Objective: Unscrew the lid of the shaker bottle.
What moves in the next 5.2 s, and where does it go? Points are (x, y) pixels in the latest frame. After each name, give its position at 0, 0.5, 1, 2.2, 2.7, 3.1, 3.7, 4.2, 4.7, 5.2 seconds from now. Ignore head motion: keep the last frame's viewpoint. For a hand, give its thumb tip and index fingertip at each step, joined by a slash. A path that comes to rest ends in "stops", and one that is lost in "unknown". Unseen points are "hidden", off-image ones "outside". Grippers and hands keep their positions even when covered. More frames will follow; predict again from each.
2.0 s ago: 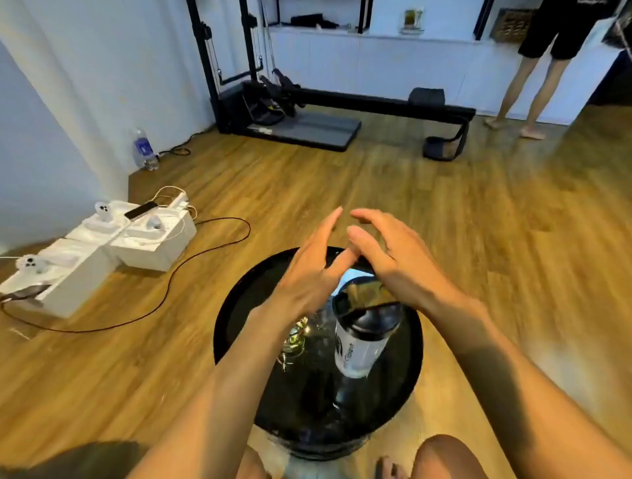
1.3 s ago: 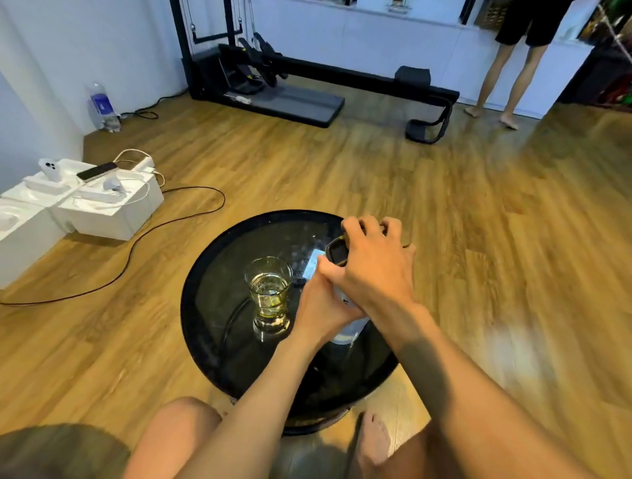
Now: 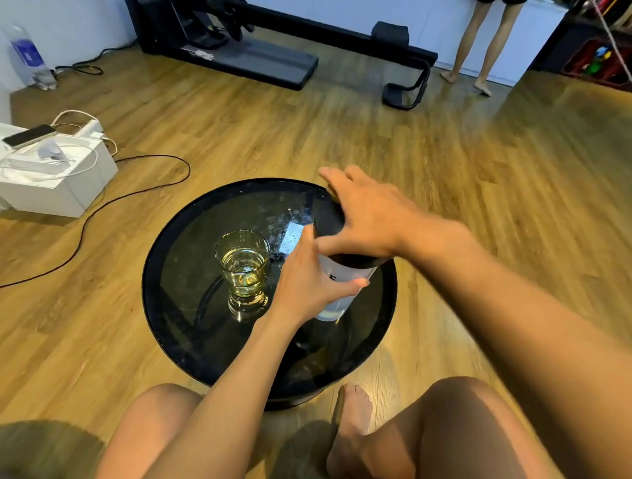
left hand: (367, 280)/(331, 239) (369, 280)/(336, 229) (367, 283)/(333, 232) (363, 279)/(339, 233) (362, 279)/(329, 226) stops
right hand: (307, 239)/(323, 165) (301, 226)/(319, 184) (311, 216)/(326, 195) (297, 233)/(310, 191) (295, 215)/(320, 191) (295, 227)/(313, 190) (295, 221)/(336, 180) (291, 216)/(304, 200) (302, 204)/(304, 209) (308, 206)/(330, 177)

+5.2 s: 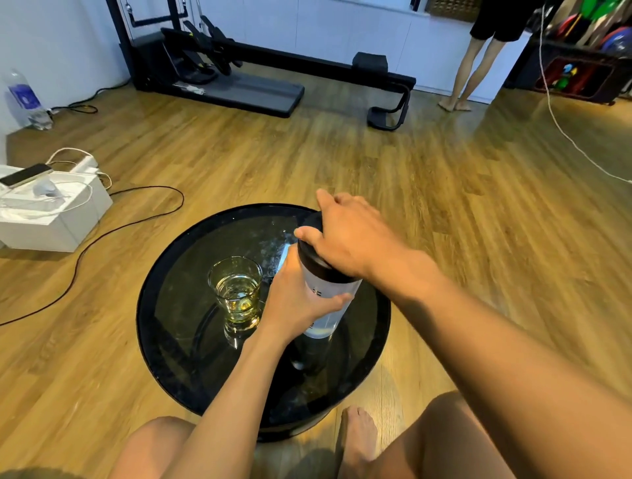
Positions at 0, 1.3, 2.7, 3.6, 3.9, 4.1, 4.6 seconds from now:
translucent plastic shaker bottle: (327, 299) (322, 295) (321, 292) (318, 291) stops
black shaker lid with gold cap: (325, 253) (330, 244) (328, 239) (327, 239) (326, 239) (323, 241) (318, 241)
left hand: (352, 295)/(319, 252) (345, 293)/(306, 241) (343, 291)/(306, 242) (342, 288)/(304, 241) (341, 289)/(302, 243) (339, 289)/(301, 242) (338, 291)/(294, 242)
right hand: (295, 231)/(316, 201) (316, 233)/(350, 225) (332, 232)/(324, 217) (302, 216)/(311, 202) (316, 216)/(299, 214) (295, 228)/(332, 220) (300, 220)/(331, 216)

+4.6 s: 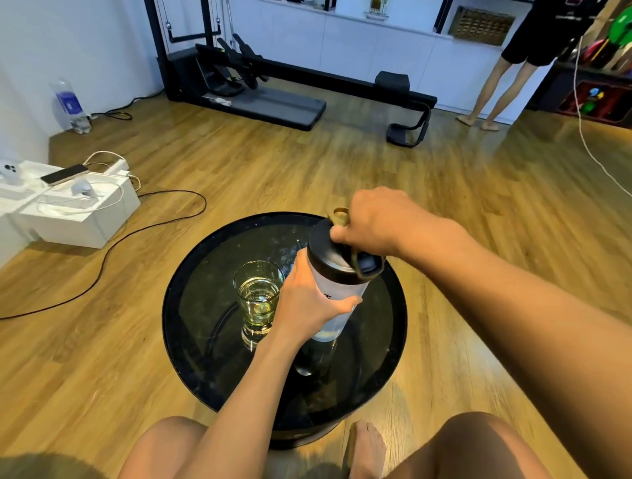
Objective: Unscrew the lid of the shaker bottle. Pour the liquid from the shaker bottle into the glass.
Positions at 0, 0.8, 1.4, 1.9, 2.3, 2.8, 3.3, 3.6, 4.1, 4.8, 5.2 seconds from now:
translucent plastic shaker bottle: (336, 299) (327, 286) (326, 286) (332, 308) (338, 322) (337, 314) stops
black shaker lid with gold cap: (344, 251) (385, 291) (365, 318) hidden hidden hidden hidden hidden hidden hidden hidden
left hand: (359, 300)/(318, 250) (351, 306)/(305, 252) (346, 312)/(304, 263) (348, 314)/(314, 279) (339, 306)/(328, 293) (334, 300)/(327, 289) (331, 298)/(326, 289) stops
right hand: (328, 230)/(357, 228) (391, 276)/(401, 284) (360, 313)/(364, 281) (316, 330)/(332, 248) (315, 337)/(322, 261) (311, 330)/(315, 262) stops

